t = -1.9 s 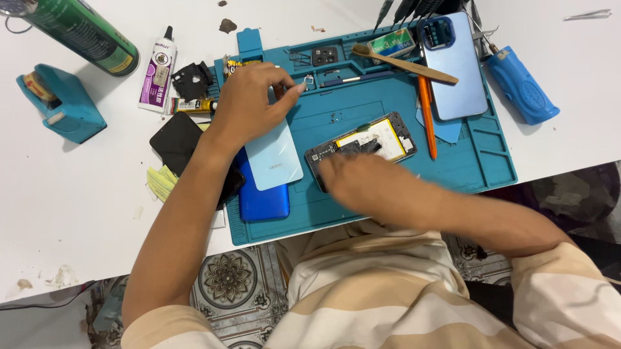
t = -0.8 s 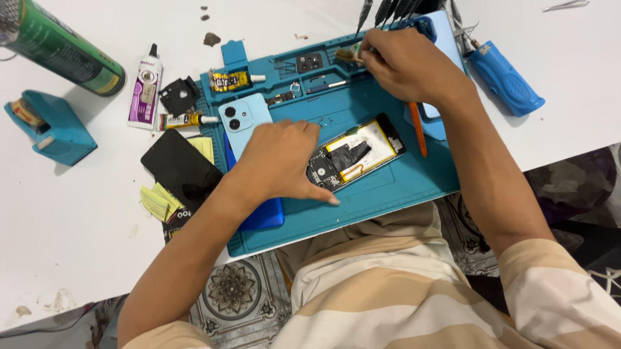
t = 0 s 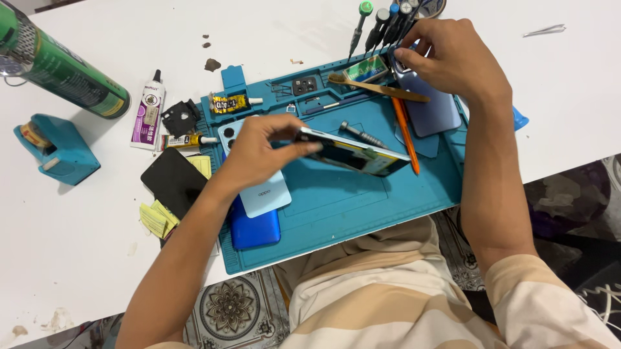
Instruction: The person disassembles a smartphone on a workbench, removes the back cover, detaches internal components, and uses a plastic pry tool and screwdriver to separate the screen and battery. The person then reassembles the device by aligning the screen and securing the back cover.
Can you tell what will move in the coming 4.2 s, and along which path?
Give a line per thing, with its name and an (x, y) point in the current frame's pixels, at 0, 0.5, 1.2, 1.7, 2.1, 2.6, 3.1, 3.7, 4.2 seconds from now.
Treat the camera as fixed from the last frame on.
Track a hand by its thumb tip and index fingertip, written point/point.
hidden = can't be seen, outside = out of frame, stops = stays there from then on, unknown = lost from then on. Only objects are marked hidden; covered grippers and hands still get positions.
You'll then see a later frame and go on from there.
opened smartphone with exposed battery: (353, 153) (119, 163) (194, 191) (193, 211) (188, 209) (180, 213) (164, 208) (184, 190) (201, 198)
flat blue plastic pry card: (424, 143) (424, 143) (424, 143) (424, 143) (313, 195) (330, 189) (186, 177) (164, 180) (186, 196)
silver precision screwdriver: (363, 135) (276, 229) (257, 258) stops
left hand: (314, 152)/(308, 146) (62, 103)/(90, 88) (160, 148)/(174, 147) (165, 159)/(174, 152) (164, 159)/(177, 162) (160, 162)/(166, 170) (131, 159)/(139, 164) (165, 154)/(168, 134) (185, 169)/(188, 148)
right hand: (400, 53)/(406, 45) (296, 215)/(318, 193) (293, 186)/(302, 173) (322, 198)/(349, 185) (321, 199)/(329, 184) (340, 194)/(349, 192) (208, 154)/(224, 166) (194, 158)/(196, 164) (208, 174)/(209, 175)

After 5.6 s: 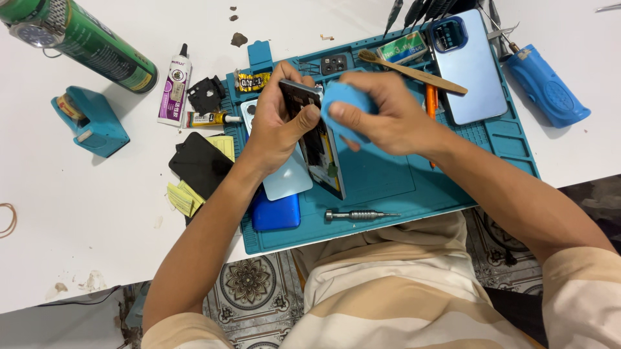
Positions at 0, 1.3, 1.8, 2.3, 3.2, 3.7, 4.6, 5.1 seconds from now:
opened smartphone with exposed battery: (315, 139) (313, 152) (318, 151) (320, 153) (320, 153) (323, 156) (324, 147) (331, 151)
flat blue plastic pry card: (347, 110) (351, 131) (358, 130) (357, 137) (342, 119) (357, 120) (360, 120) (370, 122)
left hand: (317, 111)/(299, 93) (309, 127)/(298, 107) (320, 136)/(304, 109) (317, 130)/(308, 107) (315, 127)/(309, 106) (315, 129)/(313, 108) (325, 131)/(314, 105) (338, 140)/(324, 108)
right hand: (332, 112)/(338, 122) (335, 131)/(333, 136) (340, 132)/(345, 137) (341, 136)/(342, 142) (349, 121)/(345, 107) (356, 134)/(368, 104) (350, 129)/(343, 121) (357, 133)/(357, 126)

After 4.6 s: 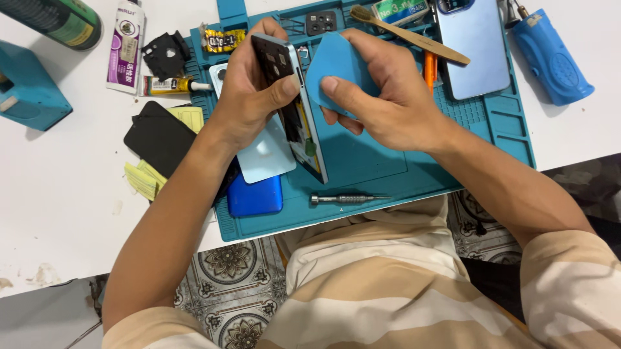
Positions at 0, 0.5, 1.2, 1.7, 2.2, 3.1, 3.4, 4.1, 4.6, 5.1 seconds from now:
opened smartphone with exposed battery: (294, 109) (302, 113) (312, 121) (321, 132) (323, 134) (333, 111) (336, 110) (315, 130) (318, 133) (322, 130)
flat blue plastic pry card: (338, 74) (350, 77) (364, 92) (377, 92) (380, 99) (402, 35) (403, 34) (371, 86) (379, 89) (379, 89)
left hand: (294, 86)/(282, 55) (309, 99)/(295, 59) (317, 101)/(298, 65) (329, 122)/(310, 68) (333, 128)/(309, 75) (340, 112)/(328, 40) (343, 119)/(337, 29) (319, 79)/(310, 74) (325, 91)/(314, 78) (328, 96)/(316, 75)
right hand: (325, 85)/(316, 75) (333, 89)/(333, 81) (341, 108)/(348, 104) (352, 105)/(351, 101) (354, 118)/(362, 118) (376, 46)/(373, 43) (380, 38)/(377, 36) (348, 93)/(344, 92) (353, 96)/(357, 98) (358, 100)/(361, 100)

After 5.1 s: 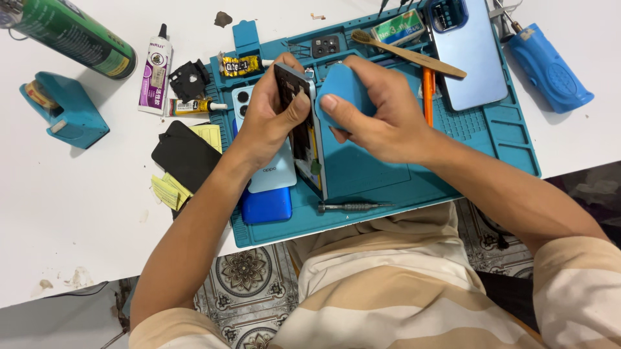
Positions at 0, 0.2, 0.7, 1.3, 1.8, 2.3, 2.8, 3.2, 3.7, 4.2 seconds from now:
opened smartphone with exposed battery: (304, 130) (303, 131) (305, 131) (315, 135) (307, 129) (306, 130) (304, 119) (304, 117) (287, 124) (287, 120)
flat blue plastic pry card: (344, 95) (345, 96) (350, 96) (359, 95) (346, 87) (345, 92) (337, 96) (335, 91) (313, 144) (315, 167)
left hand: (304, 102)/(301, 87) (298, 102)/(299, 86) (309, 108)/(298, 89) (322, 126)/(311, 94) (307, 103)/(305, 90) (307, 105)/(306, 87) (295, 79)/(292, 62) (309, 83)/(293, 64) (251, 66)/(285, 75) (258, 64)/(287, 71)
right hand: (327, 104)/(332, 105) (327, 105)/(333, 108) (329, 106)/(339, 110) (340, 108)/(350, 109) (330, 92)/(332, 93) (324, 99)/(330, 99) (321, 93)/(318, 91) (323, 79)/(317, 86) (300, 156)/(306, 152) (303, 187)/(312, 171)

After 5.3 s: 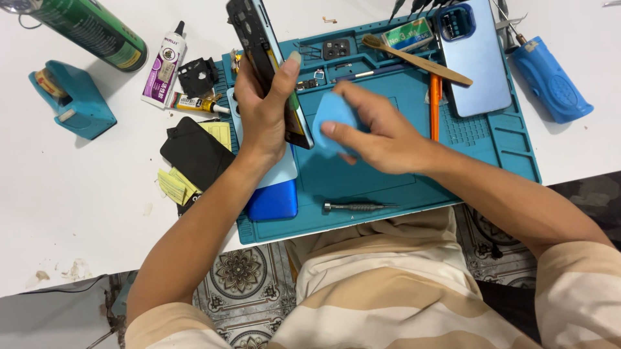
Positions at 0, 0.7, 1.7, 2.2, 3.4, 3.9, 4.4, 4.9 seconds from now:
opened smartphone with exposed battery: (273, 70) (290, 78) (282, 86) (287, 73) (305, 88) (327, 90) (334, 95) (346, 104)
flat blue plastic pry card: (335, 123) (339, 114) (331, 149) (338, 118) (345, 94) (381, 59) (388, 47) (401, 37)
left hand: (291, 64)/(281, 63) (307, 78)/(303, 68) (286, 77)/(289, 83) (281, 61)/(290, 54) (312, 75)/(314, 68) (345, 101)/(334, 70) (344, 102)/(341, 69) (351, 120)/(355, 78)
right hand: (325, 129)/(330, 123) (325, 122)/(322, 110) (317, 153)/(324, 159) (327, 115)/(328, 118) (339, 87)/(329, 76) (378, 49)/(364, 37) (387, 36)/(375, 42) (388, 41)/(382, 20)

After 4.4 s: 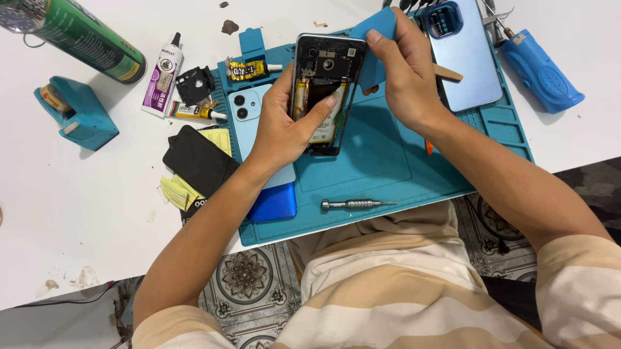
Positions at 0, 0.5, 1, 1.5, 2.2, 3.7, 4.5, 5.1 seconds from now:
opened smartphone with exposed battery: (325, 94) (337, 102) (338, 110) (315, 81) (282, 74) (268, 67) (287, 64) (318, 78)
flat blue plastic pry card: (375, 45) (387, 34) (389, 29) (398, 51) (356, 57) (349, 67) (362, 79) (377, 64)
left hand: (335, 101)/(330, 68) (343, 117)/(345, 76) (325, 110)/(339, 64) (349, 106)/(298, 37) (303, 91)/(303, 40) (294, 89)/(294, 39) (323, 80)/(268, 40) (315, 79)/(293, 69)
right hand: (372, 33)/(362, 40) (374, 38)/(367, 19) (393, 29)/(392, 7) (387, 47)/(394, 36) (352, 62)/(357, 53) (342, 82)/(335, 48) (344, 85)/(339, 48) (360, 69)/(349, 40)

